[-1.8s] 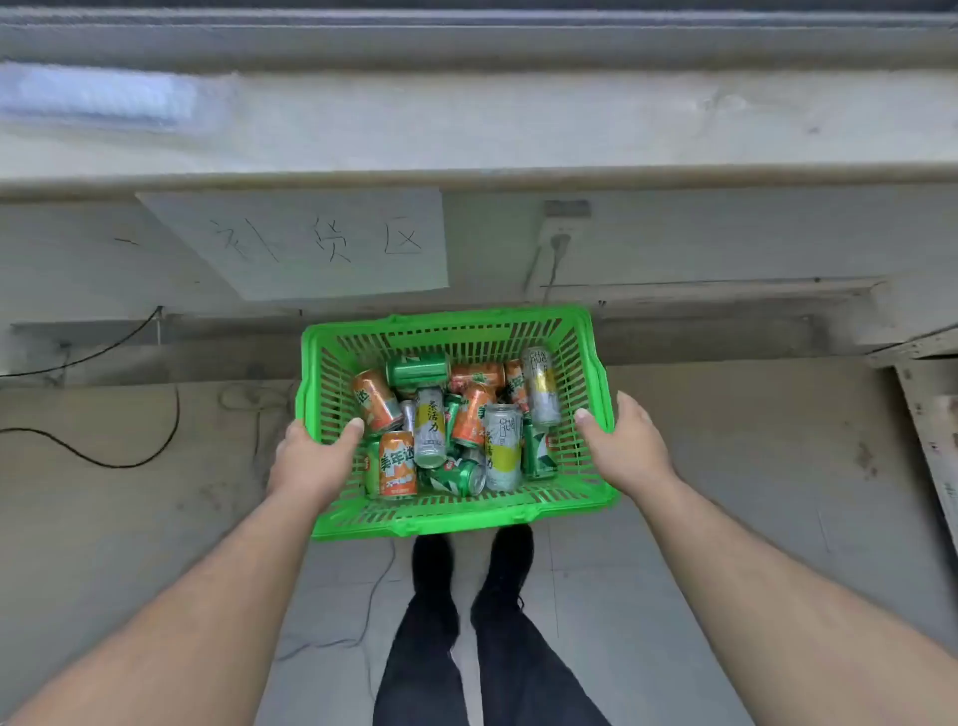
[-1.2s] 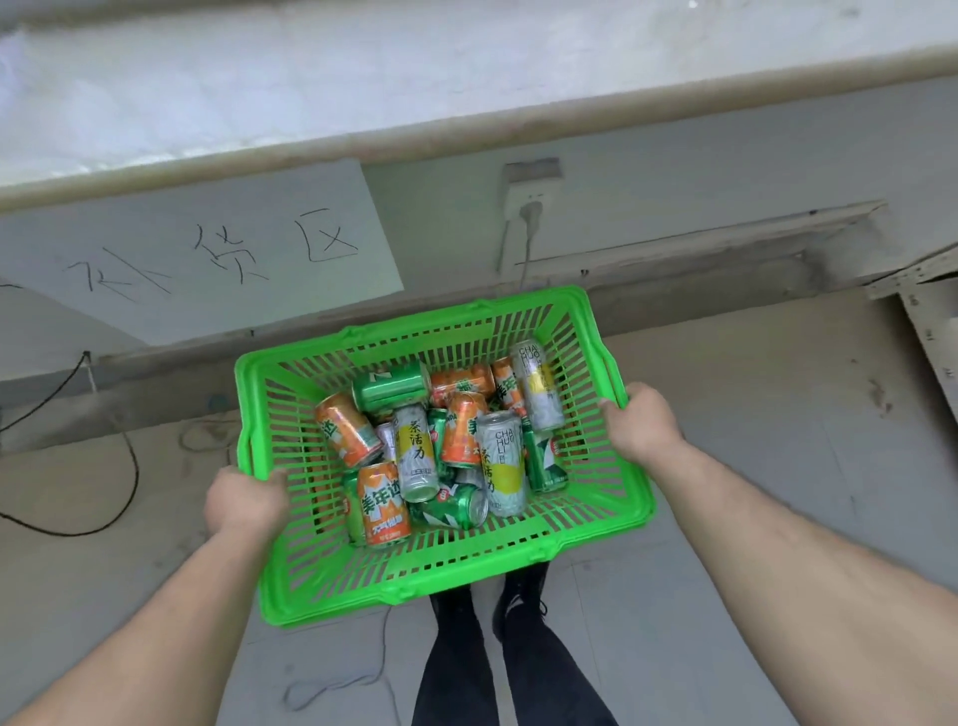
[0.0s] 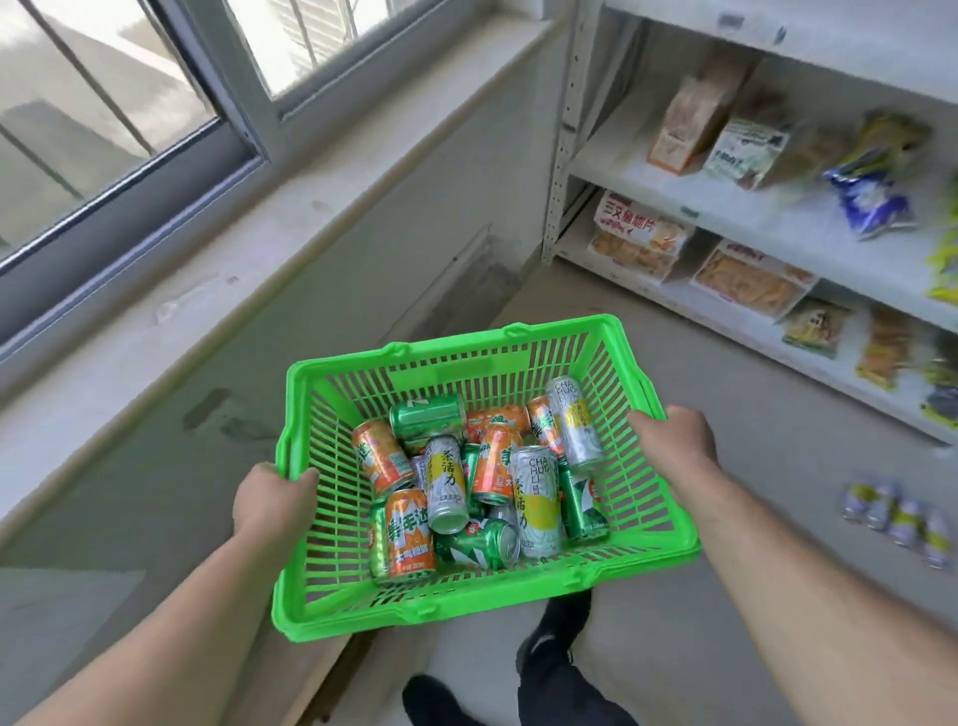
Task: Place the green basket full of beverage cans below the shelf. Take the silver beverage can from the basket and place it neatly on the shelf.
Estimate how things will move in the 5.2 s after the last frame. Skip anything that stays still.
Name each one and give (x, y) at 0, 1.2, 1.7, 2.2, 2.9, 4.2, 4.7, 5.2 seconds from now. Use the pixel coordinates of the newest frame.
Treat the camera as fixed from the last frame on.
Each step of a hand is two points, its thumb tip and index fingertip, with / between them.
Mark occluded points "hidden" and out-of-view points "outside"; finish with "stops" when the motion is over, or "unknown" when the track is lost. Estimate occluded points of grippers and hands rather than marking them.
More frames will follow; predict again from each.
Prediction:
green plastic basket: (479, 476) (627, 287) (610, 269) (593, 282) (569, 314) (578, 307) stops
silver and yellow can: (445, 484) (445, 484) (445, 484) (445, 484) (445, 484) (445, 484) (566, 291) (579, 255)
silver and yellow can: (536, 500) (536, 500) (536, 500) (536, 500) (536, 500) (536, 500) (591, 310) (608, 269)
left hand: (312, 473)/(299, 492) (539, 206)/(522, 214) (539, 187)/(525, 191) (537, 211)/(531, 212) (521, 260)/(517, 261) (565, 283)/(558, 279) (570, 302)/(557, 291) (580, 266)/(574, 260)
right hand: (631, 414)/(641, 437) (778, 268)/(782, 280) (736, 250)/(732, 266) (687, 275)/(686, 283) (638, 317)/(637, 323) (602, 300)/(615, 306) (576, 321)/(587, 327) (595, 281)/(597, 288)

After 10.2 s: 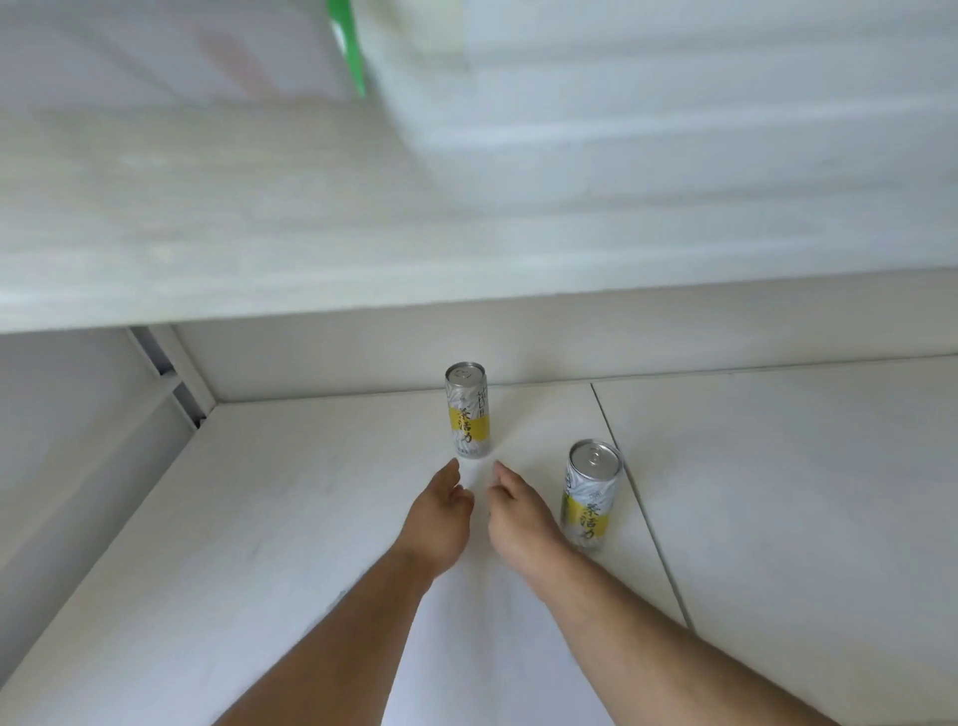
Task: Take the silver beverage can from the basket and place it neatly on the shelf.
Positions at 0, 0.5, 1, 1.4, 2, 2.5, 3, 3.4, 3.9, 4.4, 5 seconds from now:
silver and yellow can: (588, 495) (588, 495) (582, 493) (489, 492) (471, 464) (466, 437) stops
left hand: (465, 490)/(454, 456) (562, 531)/(545, 508) (575, 552)/(569, 497) (479, 551)/(478, 495) (458, 515)/(473, 468) (453, 483)/(467, 442) (437, 522)/(418, 479) (392, 660)/(373, 592) outside outside outside
right hand: (491, 483)/(482, 462) (638, 520)/(611, 524) (606, 523)/(581, 497) (512, 515)/(491, 499) (490, 479)/(468, 477) (488, 456)/(462, 460) (492, 483)/(468, 485) (464, 579)/(464, 585) outside outside outside

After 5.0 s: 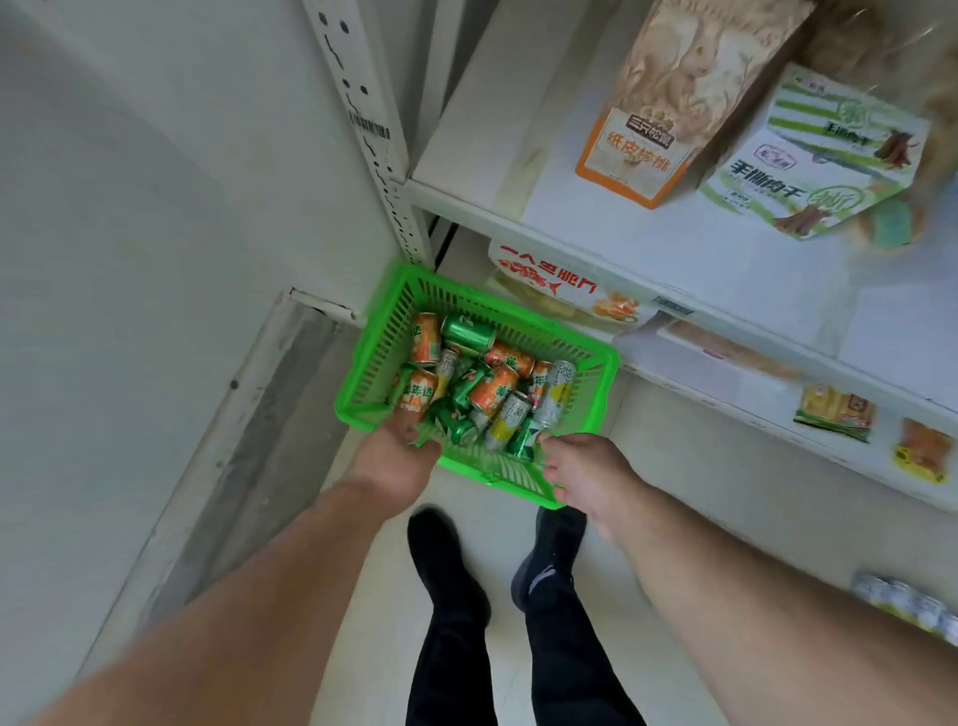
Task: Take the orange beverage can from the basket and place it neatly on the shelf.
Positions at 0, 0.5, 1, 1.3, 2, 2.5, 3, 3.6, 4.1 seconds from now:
orange soda can: (418, 392) (418, 392) (418, 392) (420, 388) (443, 373) (666, 289) hidden hidden hidden
orange soda can: (493, 388) (493, 388) (493, 388) (495, 386) (514, 370) (880, 319) hidden hidden hidden
left hand: (435, 437)/(416, 413) (461, 433)/(439, 414) (429, 404)/(415, 396) (424, 407)/(409, 399) (459, 386)/(441, 378) (725, 377)/(654, 317) unknown
right hand: (534, 434)/(545, 451) (531, 418)/(541, 441) (486, 384)/(502, 394) (484, 384)/(498, 401) (494, 390)/(509, 387) (805, 357)/(828, 335) unknown

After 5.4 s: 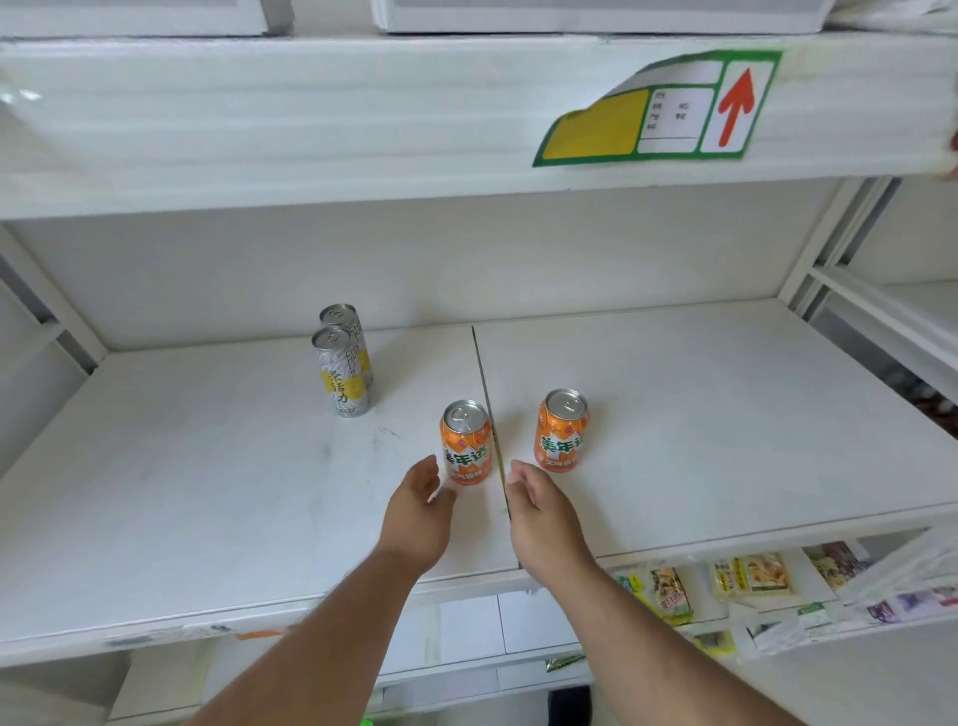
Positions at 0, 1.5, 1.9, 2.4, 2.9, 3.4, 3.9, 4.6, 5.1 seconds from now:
orange soda can: (465, 442) (466, 349) stops
orange soda can: (561, 431) (561, 431) (561, 431) (561, 431) (533, 433) (488, 440) (482, 422) (475, 376) (471, 383)
left hand: (449, 484)/(432, 459) (463, 389)/(470, 355) (462, 423)/(448, 402) (516, 461)/(511, 439) (521, 464)/(535, 429) (464, 479)/(466, 443) (469, 443)/(469, 424) (465, 398)/(471, 379) (430, 453)/(419, 433)
right hand: (510, 476)/(505, 465) (469, 372)/(463, 363) (474, 427)/(463, 421) (608, 464)/(607, 440) (552, 460)/(526, 436) (522, 472)/(490, 458) (509, 431)/(498, 419) (495, 386)/(479, 381) (483, 435)/(488, 420)

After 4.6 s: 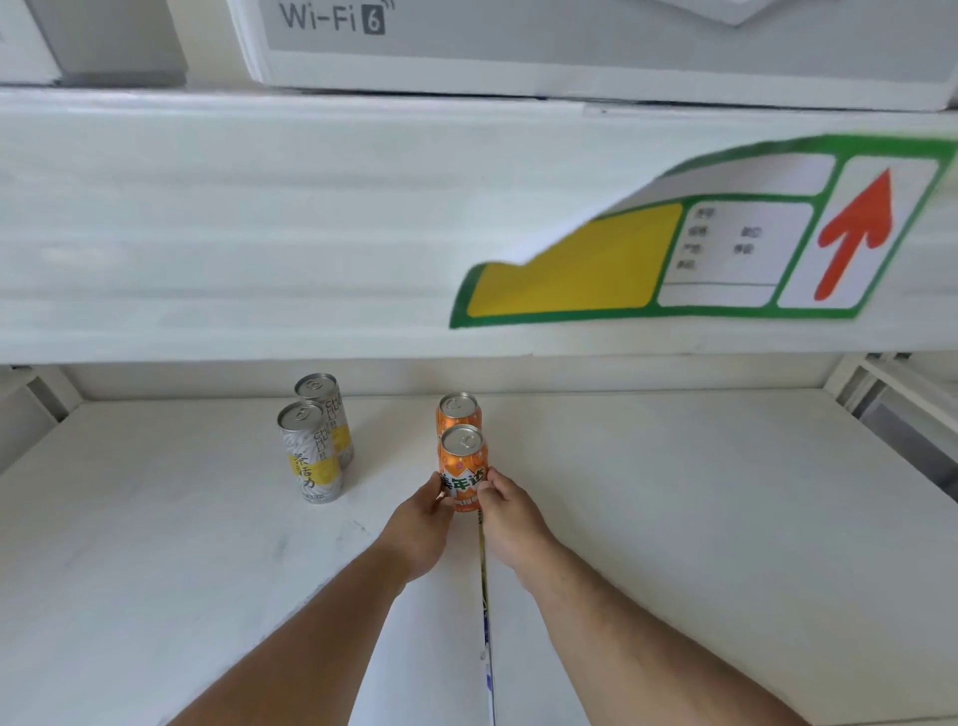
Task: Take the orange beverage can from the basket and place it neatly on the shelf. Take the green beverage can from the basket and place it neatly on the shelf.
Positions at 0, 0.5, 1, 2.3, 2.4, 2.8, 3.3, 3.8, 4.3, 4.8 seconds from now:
left hand: (448, 496)/(459, 470) (393, 574)/(388, 539) outside outside outside outside outside outside outside outside
right hand: (484, 484)/(467, 474) (458, 559)/(470, 531) outside outside outside outside outside outside outside outside

